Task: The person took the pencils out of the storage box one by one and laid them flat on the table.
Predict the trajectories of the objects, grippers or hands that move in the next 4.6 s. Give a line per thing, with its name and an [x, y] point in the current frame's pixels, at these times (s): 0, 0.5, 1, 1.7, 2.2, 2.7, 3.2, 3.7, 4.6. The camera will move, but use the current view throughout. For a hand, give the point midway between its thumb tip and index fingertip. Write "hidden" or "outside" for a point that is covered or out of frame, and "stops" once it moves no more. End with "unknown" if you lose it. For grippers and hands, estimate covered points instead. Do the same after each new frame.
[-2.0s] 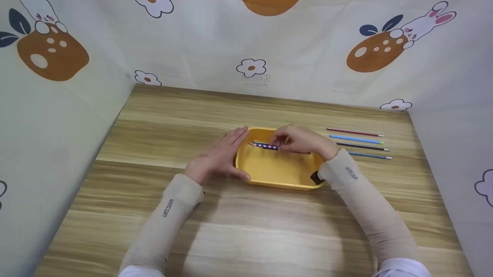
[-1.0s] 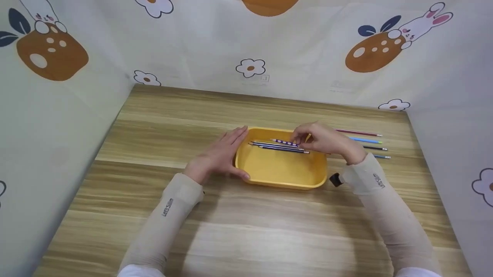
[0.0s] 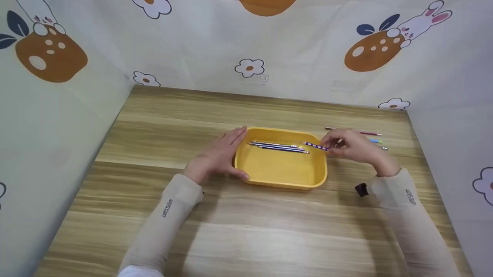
purple pencil with white dots: [333, 151] [350, 152] [359, 155] [363, 161] stops
right hand: [320, 151] [339, 152] [351, 156] [353, 162] [354, 164] [354, 164] [356, 161] [354, 158] [350, 156]

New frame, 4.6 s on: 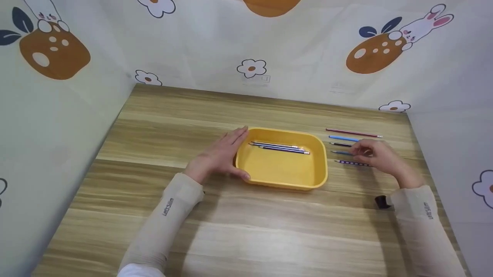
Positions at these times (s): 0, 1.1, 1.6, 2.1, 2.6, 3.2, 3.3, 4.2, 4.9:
right hand: [350, 158] [338, 158] [326, 154] [311, 146] [294, 142] [275, 144] [273, 146] [281, 156] [277, 158]

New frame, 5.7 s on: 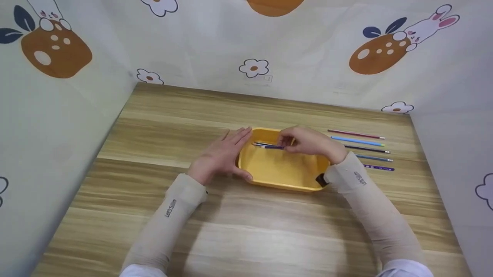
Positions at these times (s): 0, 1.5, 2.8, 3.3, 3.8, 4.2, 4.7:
dark navy pencil with eraser: [287, 148] [340, 159] [372, 173] [369, 176] stops
right hand: [278, 151] [330, 161] [362, 174] [359, 178] [359, 177] [361, 175] [356, 171]

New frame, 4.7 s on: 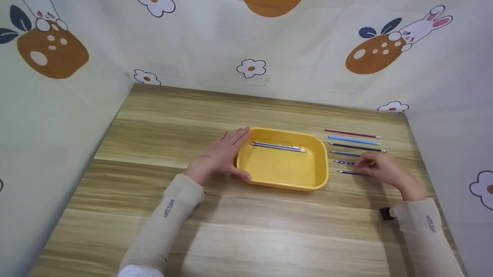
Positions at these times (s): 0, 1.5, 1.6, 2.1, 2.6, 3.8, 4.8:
right hand: [353, 170] [322, 149] [320, 149] [310, 147] [298, 147] [273, 149] [276, 154]

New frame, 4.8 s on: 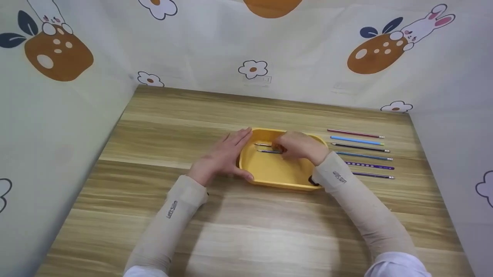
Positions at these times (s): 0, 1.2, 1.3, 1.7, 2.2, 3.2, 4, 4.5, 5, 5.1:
blue pencil with eraser: [284, 153] [281, 154] [282, 153] [286, 148] [302, 144] [335, 143] [349, 137] [350, 131] [350, 125] [350, 126]
right hand: [278, 154] [274, 157] [274, 155] [278, 150] [294, 146] [325, 143] [341, 138] [342, 132] [344, 126] [344, 126]

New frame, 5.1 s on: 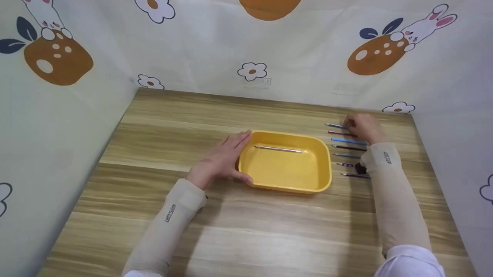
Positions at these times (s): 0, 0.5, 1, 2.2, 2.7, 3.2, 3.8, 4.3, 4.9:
silver-tan pencil: [278, 149] [278, 149] [278, 149] [278, 149] [278, 149] [278, 149] [278, 149] [277, 149] [276, 159]
right hand: [345, 128] [345, 128] [347, 127] [329, 126] [312, 132] [294, 140] [282, 151] [279, 157] [280, 160]

